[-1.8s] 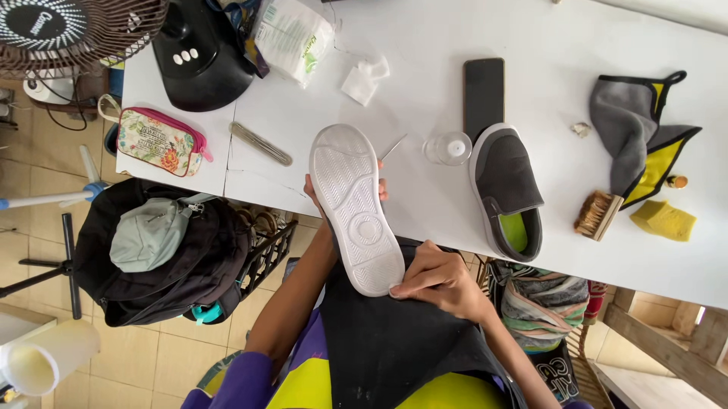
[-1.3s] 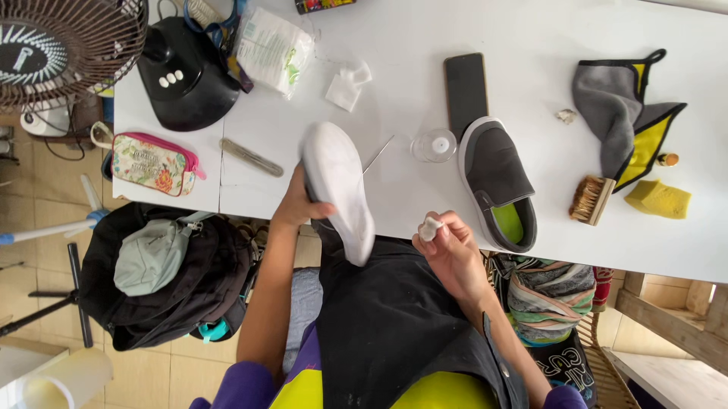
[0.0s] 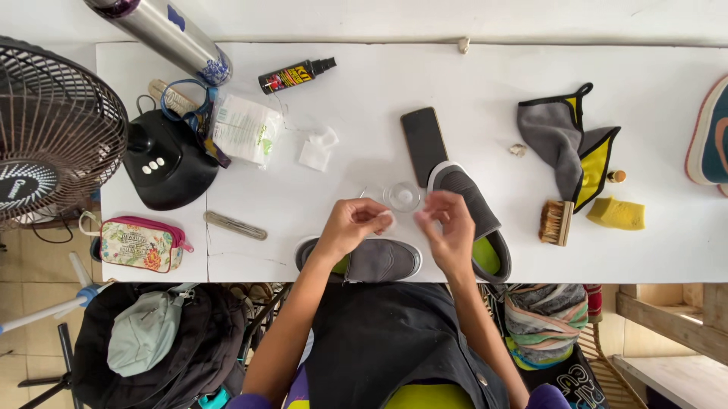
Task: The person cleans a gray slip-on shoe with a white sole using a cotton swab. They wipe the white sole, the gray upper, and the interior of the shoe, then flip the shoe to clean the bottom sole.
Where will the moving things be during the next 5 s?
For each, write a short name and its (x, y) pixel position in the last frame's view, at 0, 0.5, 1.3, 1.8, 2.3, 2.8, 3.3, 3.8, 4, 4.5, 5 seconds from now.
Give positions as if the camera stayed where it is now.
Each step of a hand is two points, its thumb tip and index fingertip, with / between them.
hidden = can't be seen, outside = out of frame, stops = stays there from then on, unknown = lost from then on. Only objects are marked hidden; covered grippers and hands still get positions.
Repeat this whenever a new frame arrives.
small white cotton wad: (386, 218) (373, 194) (379, 198) (362, 204) (357, 213) (367, 222) (364, 222) (350, 231) (344, 224) (335, 211) (341, 222)
clear plastic bottle with white cap: (403, 197) (411, 195) (429, 194) (394, 194) (401, 179) stops
thin white swab stick: (363, 193) (363, 193) (363, 193) (363, 193) (363, 193) (363, 193) (363, 193) (363, 193) (363, 193) (344, 197) (365, 220)
left hand: (393, 222)/(390, 212) (371, 196)/(369, 188) (384, 207)/(375, 193) (363, 204)/(362, 196) (360, 219)/(357, 214) (360, 229)/(361, 209) (358, 219)/(360, 222) (352, 226)/(355, 224) (346, 225)/(345, 218) (336, 221)/(334, 207) (340, 227)/(338, 213)
right hand: (415, 212)/(430, 196) (399, 205)/(410, 167) (415, 199)/(389, 183) (379, 201)/(395, 169) (410, 203)/(426, 194) (375, 221)/(380, 216) (362, 229)/(369, 208) (354, 222)/(348, 224) (364, 207)/(358, 199) (347, 199)/(350, 202) (351, 227)/(349, 220)

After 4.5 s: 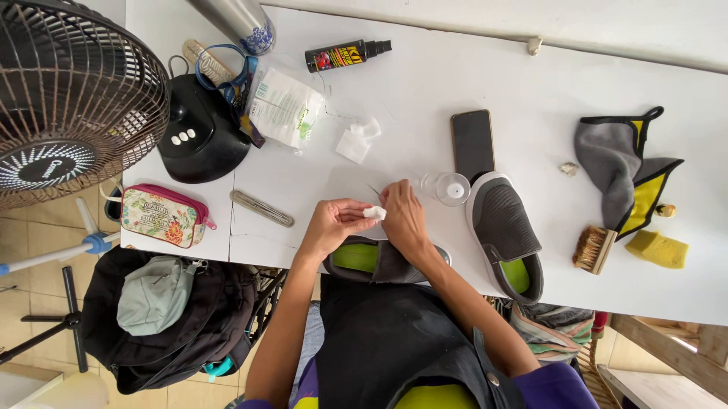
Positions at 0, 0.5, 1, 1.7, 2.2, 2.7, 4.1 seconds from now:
gray slip-on shoe with white sole: (386, 260) (386, 260) (386, 260) (386, 260) (386, 260) (386, 260) (390, 293)
small white cotton wad: (374, 212) (381, 227) (384, 246) (393, 264) (416, 278) (453, 280) (461, 293)
thin white swab stick: (377, 192) (401, 224) (400, 246) (408, 271) (431, 285) (460, 288) (471, 300)
left hand: (376, 224)/(373, 208) (381, 233)/(379, 217) (386, 251)/(385, 237) (391, 266)/(393, 256) (418, 283)/(416, 271) (455, 285)/(453, 275) (408, 292)/(401, 250)
right hand: (384, 198)/(387, 201) (390, 233)/(390, 226) (402, 248)/(394, 243) (407, 268)/(402, 267) (412, 292)/(419, 265) (451, 284)/(453, 283) (463, 291)/(462, 287)

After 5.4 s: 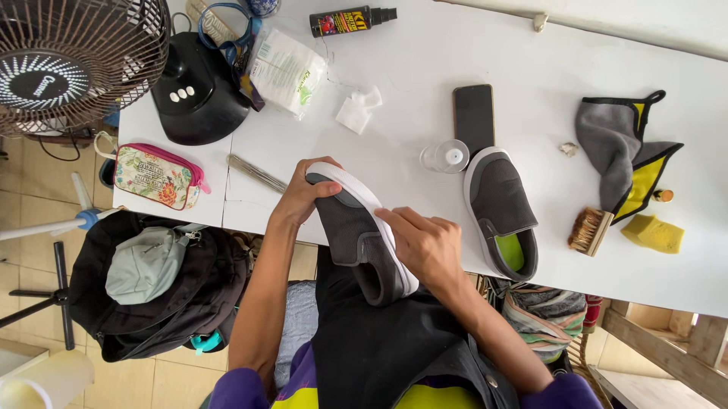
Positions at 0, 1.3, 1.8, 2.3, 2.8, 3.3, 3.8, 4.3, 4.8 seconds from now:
left hand: (344, 190)/(341, 178) (342, 176)/(337, 180) (347, 176)/(341, 182) (342, 174)/(334, 184) (337, 178)/(331, 178) (344, 183)/(339, 180) (341, 188)/(336, 183) (343, 181)/(338, 184) (348, 177)/(340, 183)
right hand: (396, 217)/(380, 216) (417, 244)/(407, 253) (430, 261)/(417, 269) (437, 268)/(421, 272) (438, 265)/(422, 269) (410, 222)/(395, 223) (400, 203)/(382, 205) (411, 232)/(410, 243) (428, 257)/(428, 264)

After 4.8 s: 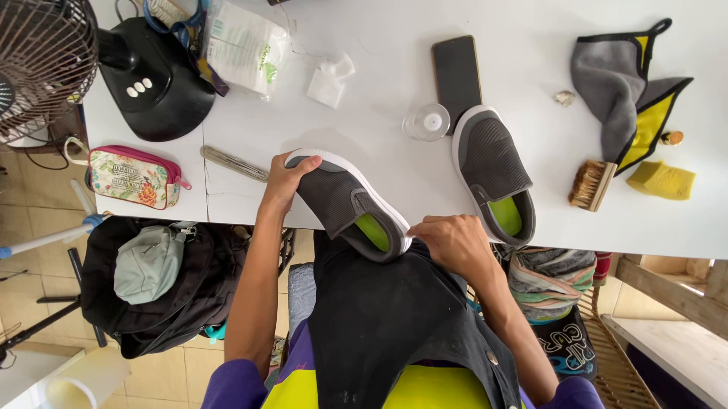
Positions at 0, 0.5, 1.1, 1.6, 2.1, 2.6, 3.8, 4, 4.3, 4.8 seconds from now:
gray slip-on shoe with white sole: (350, 206) (350, 206) (347, 194) (359, 255) (355, 258) (351, 264) stops
small white cotton wad: (407, 234) (411, 245) (430, 209) (402, 285) (388, 303) (380, 310) (378, 314) (377, 298) (377, 292) (395, 245)
left hand: (323, 158)/(316, 165) (329, 152)/(320, 165) (409, 239)/(390, 230) (380, 261)/(351, 277) (371, 265)/(357, 284) (362, 275)/(357, 292) (359, 283)/(349, 293) (354, 281)/(345, 292) (350, 285)/(338, 296) (353, 285)/(334, 293)
right hand: (416, 232)/(417, 239) (421, 242)/(415, 241) (434, 213)/(433, 206) (413, 279)/(401, 286) (401, 297)/(388, 302) (393, 305)/(381, 313) (389, 304)/(376, 317) (389, 291)/(378, 302) (392, 283)/(376, 295) (408, 242)/(396, 247)

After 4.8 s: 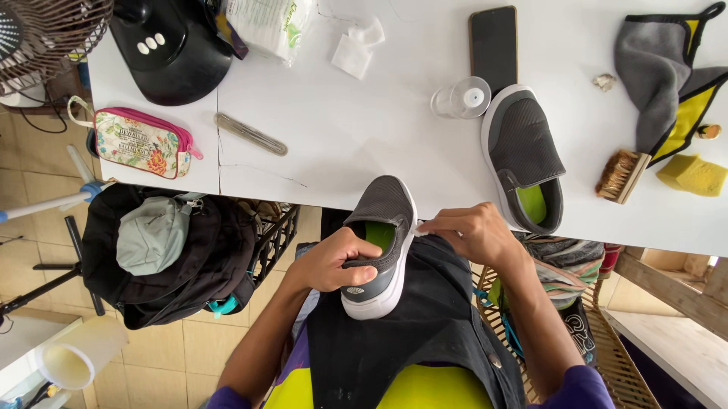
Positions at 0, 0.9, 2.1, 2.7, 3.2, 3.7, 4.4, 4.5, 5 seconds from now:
gray slip-on shoe with white sole: (379, 245) (373, 154) (380, 210) (388, 221) (396, 224) (399, 235) (403, 239) (402, 235) (391, 218)
small white cotton wad: (419, 228) (436, 156) (412, 188) (419, 200) (412, 189) (411, 202) (407, 212) (410, 210) (406, 202)
left hand: (378, 267)/(358, 275) (414, 229)/(411, 208) (369, 190)/(363, 151) (380, 205)/(375, 168) (397, 212)/(392, 169) (406, 230)/(401, 188) (415, 234)/(411, 192) (414, 232)/(409, 191) (430, 223)/(426, 189)
right hand: (433, 226)/(420, 230) (440, 162)/(438, 157) (427, 194)/(413, 198) (437, 203)/(424, 209) (437, 198)/(419, 203) (435, 204)/(416, 209) (434, 208)/(414, 216) (439, 207)/(421, 217) (433, 199)/(413, 212)

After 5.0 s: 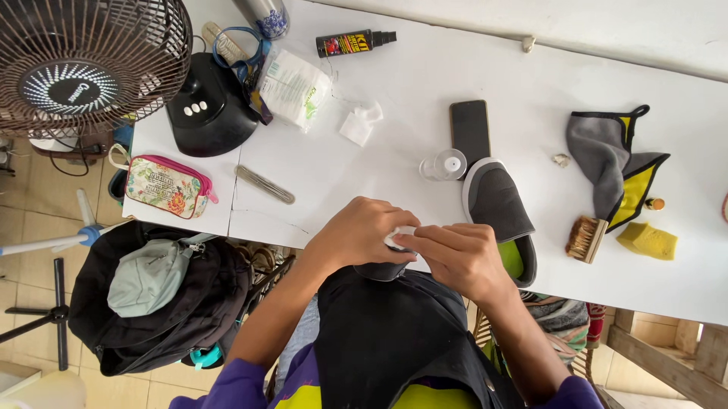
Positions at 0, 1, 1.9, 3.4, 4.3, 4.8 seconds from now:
gray slip-on shoe with white sole: (384, 254) (375, 239) (380, 258) (364, 258) (340, 248) (345, 248)
small white cotton wad: (398, 236) (418, 225) (432, 244) (432, 264) (427, 246) (414, 255)
left hand: (418, 260)/(415, 232) (417, 249)/(422, 222) (435, 281)/(418, 252) (425, 290)/(419, 264) (378, 274)/(384, 229) (387, 275)/(390, 252)
right hand: (420, 234)/(404, 245) (446, 230)/(424, 233) (464, 258)/(442, 257) (453, 267)/(440, 272) (438, 252)/(429, 246) (429, 259)/(418, 256)

